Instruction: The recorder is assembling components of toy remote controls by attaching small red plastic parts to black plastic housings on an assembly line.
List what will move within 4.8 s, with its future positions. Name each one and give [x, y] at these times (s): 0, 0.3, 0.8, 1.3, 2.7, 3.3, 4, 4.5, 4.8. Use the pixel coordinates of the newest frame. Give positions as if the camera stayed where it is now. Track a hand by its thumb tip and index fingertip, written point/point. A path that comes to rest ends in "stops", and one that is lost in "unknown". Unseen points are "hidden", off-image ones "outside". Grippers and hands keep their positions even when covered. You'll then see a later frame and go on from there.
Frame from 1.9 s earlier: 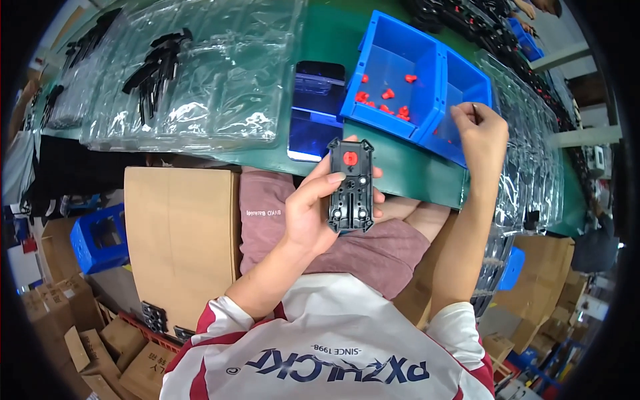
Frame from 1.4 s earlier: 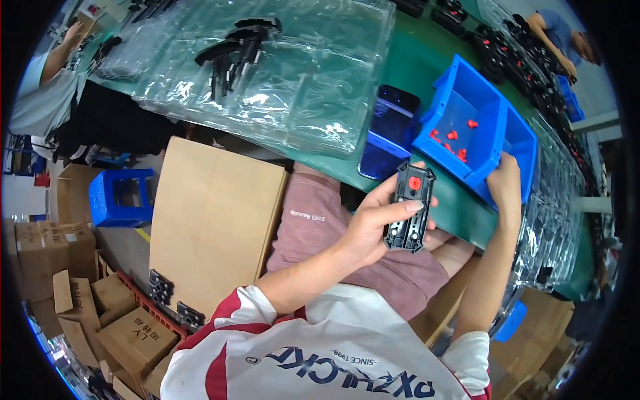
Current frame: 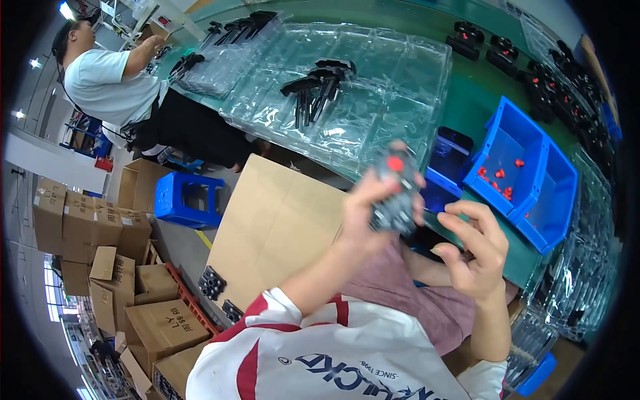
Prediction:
black plastic housing: [394, 192] [280, 95] [306, 119] [435, 234] [452, 260] [445, 254] [446, 254] [448, 234] [446, 227]
black T-shaped clamp arm: hidden [327, 70] [352, 84] [480, 221] [479, 209] [463, 211] [462, 211] [461, 185] [453, 178]
black tweezers: hidden hidden hidden [520, 245] [521, 243] [509, 242] [510, 243] [527, 269] [476, 289]
small red gear: hidden [278, 90] [301, 112] [433, 236] [451, 262] [444, 257] [445, 258] [449, 238] [449, 228]
left hand: [390, 178]/[403, 145] [256, 85]/[281, 79] [260, 91]/[320, 75] [419, 204]/[462, 206] [452, 238]/[473, 233] [447, 238]/[466, 233] [452, 241]/[465, 231] [452, 226]/[463, 209] [455, 233]/[460, 207]
right hand: [434, 242]/[437, 224] [445, 258]/[449, 243] [466, 240]/[470, 228] [512, 235]/[513, 226] [509, 227]/[507, 212] [494, 233]/[493, 217] [496, 230]/[495, 215] [533, 252]/[510, 266] [489, 283]/[466, 287]

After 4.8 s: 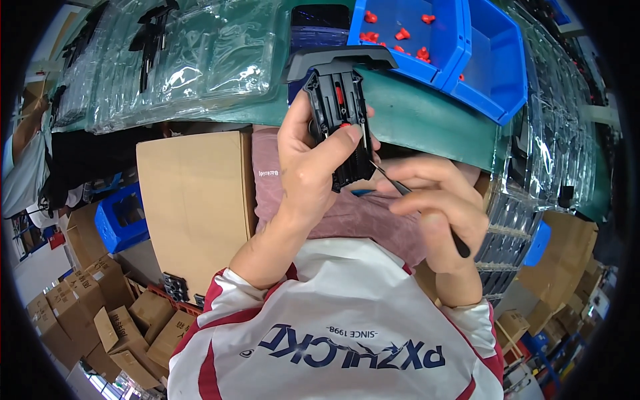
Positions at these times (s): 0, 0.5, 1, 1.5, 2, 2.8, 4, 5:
black plastic housing: [340, 126] [325, 123] [325, 121] hidden hidden [303, 119] [319, 115] [346, 121]
black T-shaped clamp arm: [338, 60] [304, 60] [308, 60] hidden hidden [267, 63] [292, 58] [351, 48]
black tweezers: [420, 205] [411, 210] [403, 209] [402, 206] [401, 209] hidden [404, 199] [419, 199]
small red gear: [345, 126] [339, 124] [333, 123] hidden hidden hidden [323, 116] hidden
left hand: [356, 130]/[351, 92] [340, 128]/[324, 87] [339, 125]/[320, 87] unknown
right hand: [436, 193]/[403, 202] [398, 207]/[378, 199] [383, 206]/[368, 194] [382, 202]/[368, 191] [379, 200]/[366, 189] [350, 209]/[354, 189] [388, 194]/[375, 187] [415, 215]/[400, 207]

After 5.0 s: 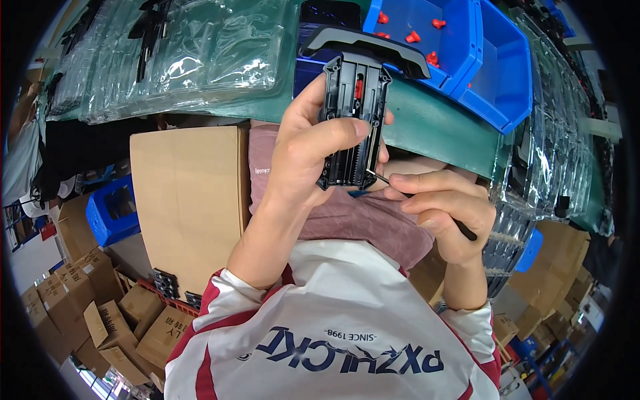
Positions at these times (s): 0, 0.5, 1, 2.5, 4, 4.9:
black plastic housing: [354, 122] [371, 126] [371, 121] [457, 144] [445, 159] [458, 189]
black T-shaped clamp arm: [364, 47] [384, 51] [380, 50] [459, 81] [452, 96] [470, 148]
black lower clamp arm: hidden hidden hidden [552, 239] [444, 214] [453, 231]
black cover plate: hidden hidden hidden hidden [517, 231] [524, 274]
black tweezers: [425, 205] [431, 206] [408, 206] hidden hidden hidden
small red gear: hidden hidden hidden [458, 145] [444, 161] [459, 190]
left hand: [358, 131]/[368, 82] [377, 132]/[387, 88] [373, 125]/[381, 85] [445, 154]/[445, 104] [446, 153]/[446, 120] [449, 186]/[457, 148]
right hand: [420, 221]/[405, 212] [429, 217]/[413, 211] [393, 214]/[381, 204] [530, 266]/[542, 258] [523, 224]/[526, 227] [522, 287]/[526, 259]

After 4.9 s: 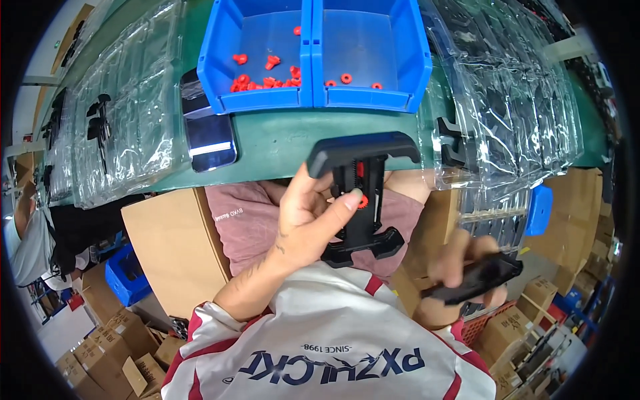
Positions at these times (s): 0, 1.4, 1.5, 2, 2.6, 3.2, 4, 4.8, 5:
black plastic housing: [359, 200] [308, 221] [304, 221] [280, 238] outside hidden hidden hidden hidden
black plastic housing: hidden hidden hidden hidden hidden [174, 347] [196, 337] [106, 275] [132, 256]
black T-shaped clamp arm: [362, 150] [313, 188] [304, 191] [278, 209] outside hidden hidden hidden hidden
black lower clamp arm: [362, 247] [306, 244] [302, 244] [273, 261] outside hidden hidden hidden hidden
black cover plate: [480, 278] [312, 224] [308, 224] [281, 244] outside hidden hidden hidden hidden
black tweezers: hidden hidden hidden hidden outside hidden hidden hidden [302, 167]
left hand: [349, 200]/[343, 157] [306, 228]/[303, 180] [299, 225]/[297, 178] [250, 232]/[251, 200] [211, 225]/[200, 180] [209, 251]/[204, 232] [208, 327]/[204, 325] [233, 238]/[244, 177] [247, 238]/[262, 176]
right hand: [482, 293]/[479, 259] [330, 202]/[343, 174] [326, 201]/[342, 172] [285, 265]/[284, 229] outside [295, 52]/[298, 45] [292, 31]/[291, 31] [256, 198]/[254, 187] [269, 183]/[279, 173]

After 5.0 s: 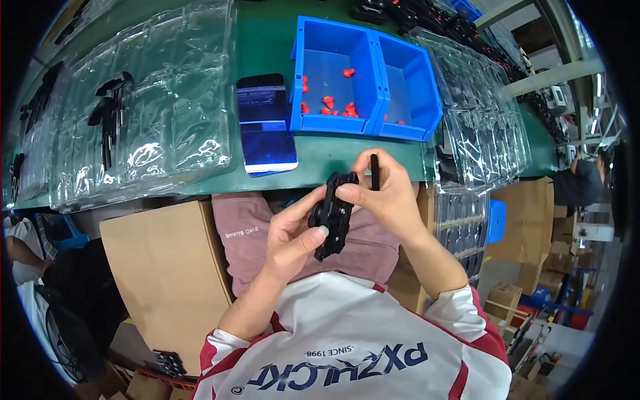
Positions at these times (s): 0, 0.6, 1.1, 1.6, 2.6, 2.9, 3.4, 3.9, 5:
black plastic housing: [332, 215] [366, 194] [181, 227] [96, 242] [180, 212] [290, 181] [325, 170] [324, 171] [288, 202]
black T-shaped clamp arm: [115, 85] [115, 85] [115, 85] [114, 85] [235, 137] [269, 128] [249, 122] [245, 123] [242, 121]
black tweezers: [375, 172] [335, 182] [292, 192] [328, 186] [384, 177] [364, 215] [367, 231] [359, 216] [357, 225]
small red gear: hidden hidden [259, 202] [198, 228] [251, 196] hidden hidden hidden hidden
red plastic button: [330, 186] [309, 184] [255, 178] [181, 206] [241, 167] [274, 157] [260, 151] [257, 151] [254, 150]
left hand: [317, 235]/[322, 183] [303, 210]/[308, 157] [258, 202]/[258, 156] [183, 223]/[181, 182] [245, 190]/[252, 159] [290, 184]/[281, 150] [280, 174]/[266, 147] [277, 173]/[260, 147] [272, 170]/[252, 147]
right hand: [344, 186]/[353, 177] [406, 99]/[401, 97] [271, 204]/[265, 193] [109, 113]/[113, 101] [362, 174]/[358, 185] [368, 223]/[357, 232] [352, 238]/[342, 232] [347, 218]/[332, 214] [322, 237]/[311, 227]

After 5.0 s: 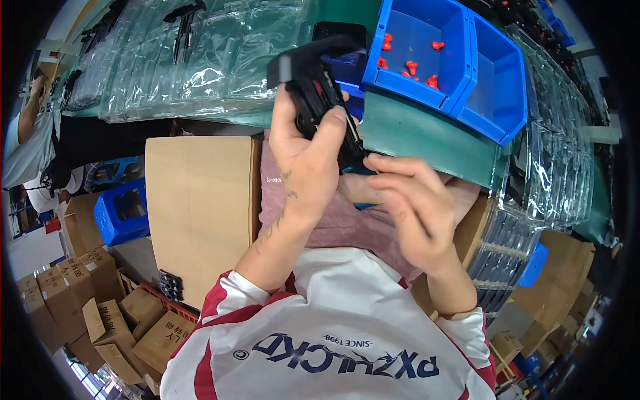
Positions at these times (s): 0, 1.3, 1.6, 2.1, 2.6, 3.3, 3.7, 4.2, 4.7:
black plastic housing: [328, 118] [372, 129] [376, 132] [380, 134] [426, 178] [424, 140] [395, 121] [334, 123] [380, 142]
black T-shaped clamp arm: [312, 56] [384, 69] [384, 69] [408, 71] [467, 131] [454, 101] [422, 65] [329, 72] [396, 93]
black tweezers: [408, 205] [421, 199] [410, 213] [462, 246] [596, 194] [591, 234] [585, 261] hidden hidden
red plastic button: [319, 89] [378, 102] [380, 104] [381, 105] [431, 149] [431, 119] hidden hidden hidden
clear plastic tray: [560, 135] [560, 135] [560, 135] [560, 135] [542, 146] [553, 155] [568, 85] hidden hidden
left hand: [333, 115]/[317, 86] [378, 136]/[382, 94] [381, 136]/[386, 97] [389, 139]/[392, 102] [431, 184]/[434, 145] [424, 146]/[426, 115] [403, 128]/[405, 92] [338, 137]/[337, 100] [381, 144]/[386, 114]
right hand: [365, 206]/[357, 191] [412, 191]/[387, 194] [404, 214]/[388, 209] [420, 233]/[403, 232] [593, 189]/[594, 176] [571, 254]/[578, 245] [587, 241]/[592, 228] unknown

